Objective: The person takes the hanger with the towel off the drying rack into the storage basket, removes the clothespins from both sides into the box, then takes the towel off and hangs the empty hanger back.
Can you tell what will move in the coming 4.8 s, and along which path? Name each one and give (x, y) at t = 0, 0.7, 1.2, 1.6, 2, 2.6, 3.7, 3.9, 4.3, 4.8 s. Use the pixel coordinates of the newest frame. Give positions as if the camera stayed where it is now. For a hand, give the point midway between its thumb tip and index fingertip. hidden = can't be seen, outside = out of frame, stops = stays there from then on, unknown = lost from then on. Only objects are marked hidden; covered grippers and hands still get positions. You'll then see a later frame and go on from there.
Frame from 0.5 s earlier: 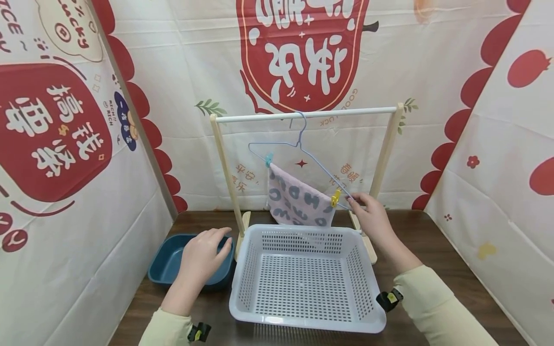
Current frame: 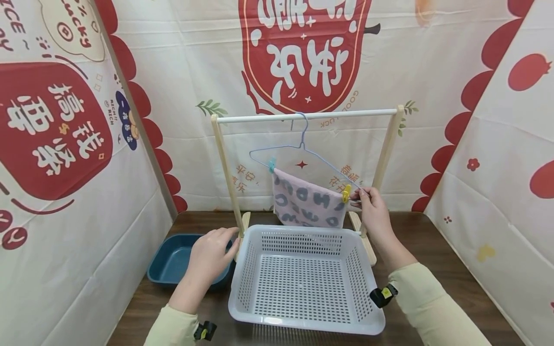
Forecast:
blue wire hanger: (302, 148) (300, 147) (303, 140) (302, 136) (299, 132) (298, 141) (303, 151) (301, 164) (296, 185) (293, 194)
pink lettered towel: (307, 204) (310, 203) (307, 198) (309, 196) (306, 195) (308, 200) (319, 220) (315, 230) (310, 246) (309, 254)
teal clothespin: (272, 166) (273, 165) (271, 157) (272, 154) (266, 153) (263, 164) (265, 173) (260, 186) (252, 207) (251, 218)
yellow clothespin: (346, 193) (348, 189) (348, 185) (351, 181) (350, 177) (355, 183) (376, 191) (374, 202) (368, 218) (365, 226)
left hand: (247, 236) (253, 234) (255, 231) (256, 229) (257, 223) (256, 219) (255, 215) (255, 213) (258, 214) (259, 223)
right hand: (367, 191) (370, 190) (368, 184) (369, 179) (370, 174) (377, 180) (402, 186) (401, 195) (397, 215) (392, 223)

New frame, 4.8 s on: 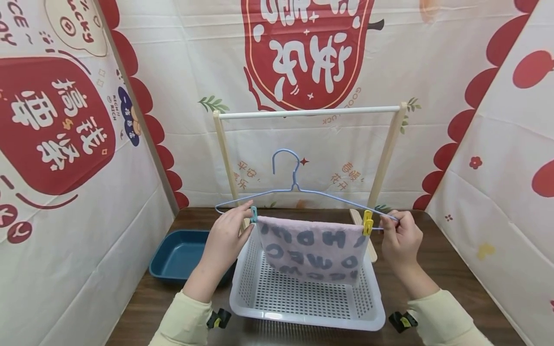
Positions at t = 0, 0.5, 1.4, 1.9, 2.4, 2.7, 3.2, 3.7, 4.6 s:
blue wire hanger: (295, 190) (291, 197) (291, 201) (299, 201) (303, 200) (299, 200) (299, 198) (299, 200) (296, 203)
pink lettered towel: (312, 250) (310, 252) (311, 256) (313, 257) (314, 259) stops
teal clothespin: (254, 214) (252, 225) (252, 231) (251, 232) (250, 234) (243, 232) (227, 231) (216, 236) (210, 246)
left hand: (262, 219) (262, 234) (259, 233) (257, 234) (252, 237) (245, 235) (229, 234) (219, 237) (216, 246)

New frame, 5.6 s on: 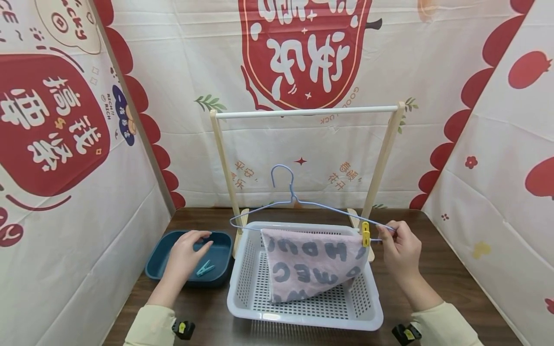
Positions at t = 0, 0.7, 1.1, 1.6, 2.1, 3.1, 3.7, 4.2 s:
blue wire hanger: (294, 202) (297, 199) (296, 197) (297, 193) (297, 194) (303, 194) (298, 196) (290, 193)
pink lettered towel: (312, 262) (310, 258) (309, 255) (307, 256) (303, 258) (283, 261) (281, 256) (280, 255)
yellow clothespin: (365, 234) (368, 234) (366, 233) (367, 232) (367, 235) (339, 231) (330, 231) (324, 228)
left hand: (221, 239) (245, 238) (251, 235) (261, 236) (257, 236) (235, 230) (232, 224) (278, 233)
right hand: (392, 228) (395, 230) (393, 228) (395, 228) (396, 229) (406, 230) (403, 231) (395, 229)

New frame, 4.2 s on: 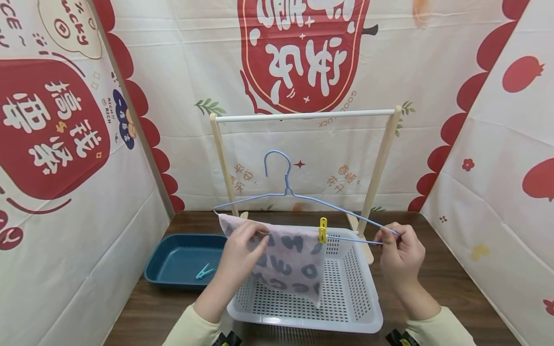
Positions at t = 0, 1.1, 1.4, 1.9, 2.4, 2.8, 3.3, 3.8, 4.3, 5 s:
yellow clothespin: (323, 230) (316, 227) (315, 226) (315, 228) (313, 231) (312, 232) (311, 231) (294, 227) (269, 224) (233, 224)
left hand: (277, 235) (316, 230) (320, 226) (325, 226) (322, 232) (319, 233) (316, 230) (296, 226) (271, 225) (238, 227)

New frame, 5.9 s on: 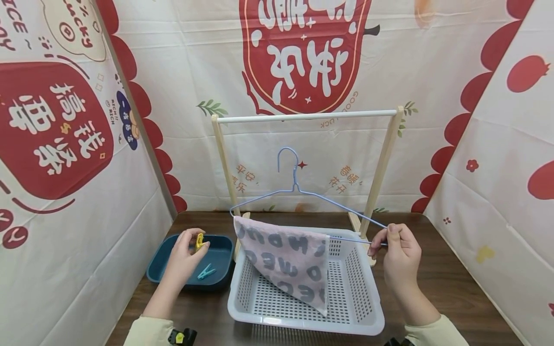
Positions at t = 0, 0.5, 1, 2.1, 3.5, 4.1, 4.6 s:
yellow clothespin: (199, 241) (192, 251) (196, 280) stops
left hand: (215, 237) (210, 247) (209, 250) (240, 235) (257, 238) (270, 246) (265, 242)

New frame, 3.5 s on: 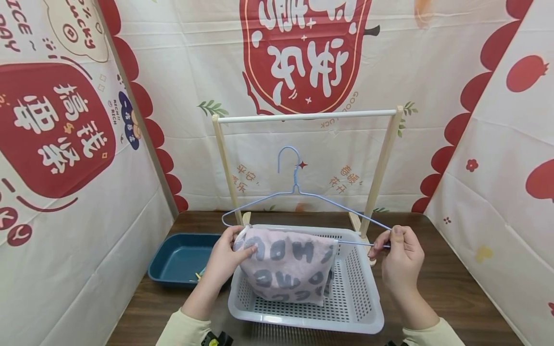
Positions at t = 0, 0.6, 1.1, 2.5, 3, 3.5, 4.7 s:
blue wire hanger: (296, 193) (298, 189) (291, 190) (297, 186) (298, 188) (302, 187) (312, 184)
pink lettered towel: (288, 265) (291, 260) (293, 260) (293, 262) (295, 263) (297, 262) (309, 258)
left hand: (258, 237) (270, 245) (265, 241) (264, 243) (266, 243) (266, 235) (285, 262)
right hand: (400, 231) (397, 230) (393, 235) (381, 234) (382, 235) (385, 233) (387, 231)

